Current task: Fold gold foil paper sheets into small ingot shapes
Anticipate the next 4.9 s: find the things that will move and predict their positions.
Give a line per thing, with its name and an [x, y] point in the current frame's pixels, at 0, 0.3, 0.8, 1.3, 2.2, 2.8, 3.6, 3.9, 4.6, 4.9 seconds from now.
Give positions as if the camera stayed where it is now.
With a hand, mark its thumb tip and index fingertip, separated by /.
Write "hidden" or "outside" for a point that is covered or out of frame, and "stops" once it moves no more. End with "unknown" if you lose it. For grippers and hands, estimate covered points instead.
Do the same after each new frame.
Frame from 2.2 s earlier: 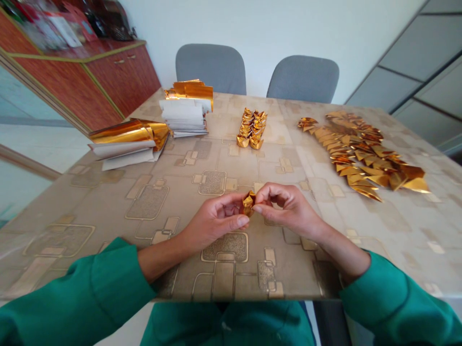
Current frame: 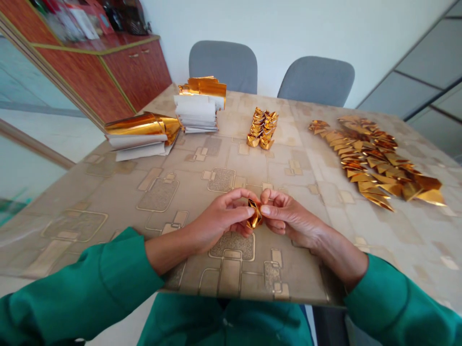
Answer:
left hand: [258, 210]/[258, 204] [253, 204]/[256, 199] [253, 207]/[254, 197] [255, 209]/[253, 201] [261, 214]/[248, 212] [263, 215]/[248, 216] [259, 208]/[252, 206] [255, 206]/[253, 201] [256, 208]/[251, 203] [264, 219]/[249, 209]
right hand: [261, 210]/[267, 206] [263, 205]/[269, 203] [265, 208]/[270, 205] [264, 210]/[269, 207] [259, 214]/[262, 211] [257, 218]/[264, 208] [260, 214]/[267, 204] [259, 212]/[267, 204] [264, 208]/[266, 203] [254, 222]/[264, 209]

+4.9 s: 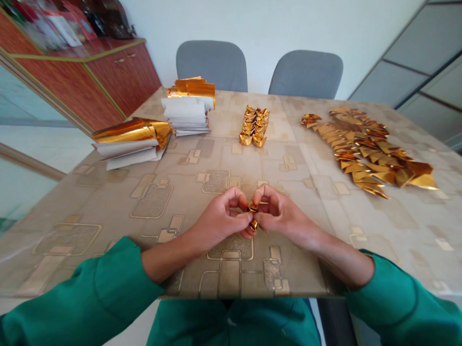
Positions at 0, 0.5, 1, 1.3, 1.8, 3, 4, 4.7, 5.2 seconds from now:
small gold foil ingot: [253, 215] [254, 209] [252, 205] [254, 207] [253, 209] [253, 204] [247, 215] [254, 210] [252, 207]
left hand: [260, 218]/[244, 208] [252, 205]/[249, 202] [256, 213]/[251, 197] [258, 219]/[251, 202] [259, 223]/[252, 208] [250, 211]/[247, 195] [255, 216]/[251, 204] [247, 211]/[255, 194] [247, 209]/[250, 193]
right hand: [250, 221]/[259, 207] [255, 213]/[259, 202] [258, 202]/[258, 198] [256, 208]/[259, 204] [256, 214]/[259, 209] [261, 205]/[261, 200] [256, 212]/[257, 210] [263, 210]/[265, 205] [261, 207]/[259, 197]

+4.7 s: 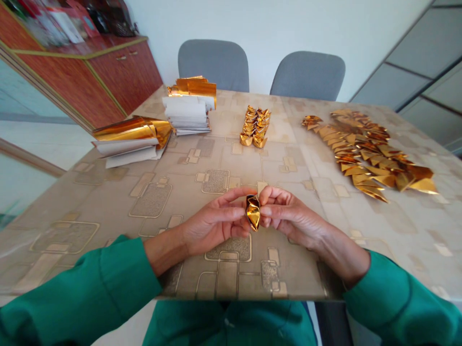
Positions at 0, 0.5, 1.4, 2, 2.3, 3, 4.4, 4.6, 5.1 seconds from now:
small gold foil ingot: [253, 211] [251, 209] [251, 203] [251, 203] [252, 198] [248, 192] [248, 198] [249, 200] [253, 197]
left hand: [246, 212]/[254, 196] [246, 211]/[250, 195] [247, 206]/[251, 194] [247, 203]/[248, 193] [247, 203]/[251, 192] [248, 199]/[248, 191] [250, 208]/[246, 220] [249, 209]/[248, 219] [248, 201]/[245, 199]
right hand: [262, 212]/[264, 206] [260, 209]/[258, 199] [259, 208]/[260, 199] [257, 207]/[260, 198] [258, 207]/[255, 187] [255, 206]/[254, 185] [253, 204]/[259, 207] [251, 208]/[257, 204] [250, 208]/[255, 205]

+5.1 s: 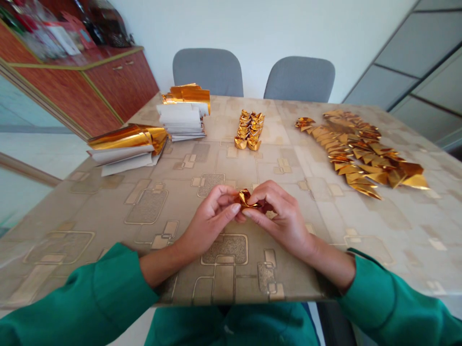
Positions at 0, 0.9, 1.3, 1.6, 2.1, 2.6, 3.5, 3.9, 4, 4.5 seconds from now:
small gold foil ingot: [246, 200] [244, 203] [244, 205] [241, 198] [242, 198] [238, 195] stops
left hand: [241, 204]/[239, 202] [241, 204]/[245, 195] [241, 206]/[246, 197] [238, 199]/[240, 190] [238, 202]/[239, 193] [236, 197]/[234, 189] [239, 203]/[245, 198] [240, 204]/[247, 203] stops
right hand: [244, 211]/[248, 208] [241, 219]/[245, 210] [241, 217]/[242, 213] [242, 217]/[246, 203] [244, 211]/[240, 205] [243, 207]/[249, 190] [247, 200]/[249, 195] [248, 202]/[241, 202] stops

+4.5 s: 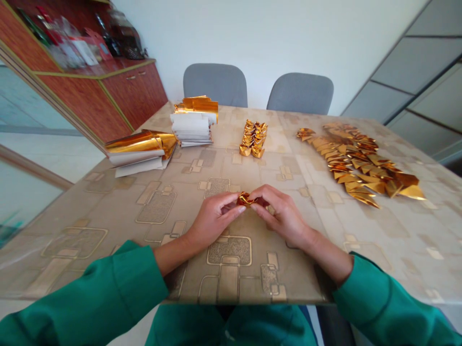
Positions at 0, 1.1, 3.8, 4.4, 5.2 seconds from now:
small gold foil ingot: [245, 200] [249, 161] [244, 154] stops
gold foil sheet with white back: hidden hidden [136, 156] [188, 155] [246, 213]
left hand: [245, 207]/[248, 206] [237, 205]/[247, 193] [134, 156]/[133, 159] [176, 153]/[179, 141] [236, 224]/[237, 196]
right hand: [253, 206]/[247, 204] [253, 163]/[251, 163] [271, 192]/[266, 194] [265, 203]/[259, 182] [265, 224]/[255, 218]

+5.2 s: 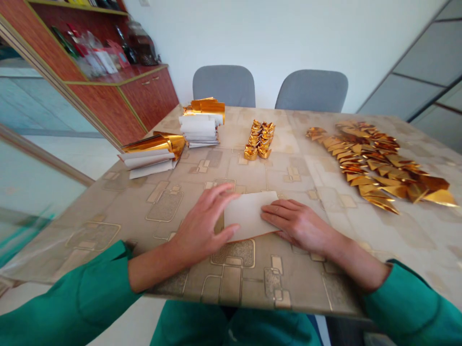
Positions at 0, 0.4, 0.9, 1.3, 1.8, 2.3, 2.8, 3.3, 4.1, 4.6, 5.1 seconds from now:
gold foil sheet with white back: [250, 214] [258, 205] [254, 203] [252, 205] [252, 205] [252, 202] [254, 204] [253, 204] [249, 203] [255, 208] [255, 209]
left hand: [240, 225]/[242, 197] [240, 213]/[249, 202] [248, 231]/[255, 210] [252, 258]/[257, 218] [254, 258]/[256, 218] [254, 255]/[257, 218] [252, 252]/[257, 217] [218, 243]/[231, 218] [233, 214]/[232, 215] [243, 226]/[242, 217] [242, 220]/[239, 221]
right hand: [270, 226]/[260, 220] [272, 210]/[266, 211] [272, 202]/[278, 209] [271, 196]/[278, 208] [271, 198]/[278, 205] [263, 210]/[260, 209] [273, 230]/[270, 218] [277, 227]/[272, 219] [251, 220]/[253, 216] [259, 216]/[263, 223] [255, 223]/[262, 224]

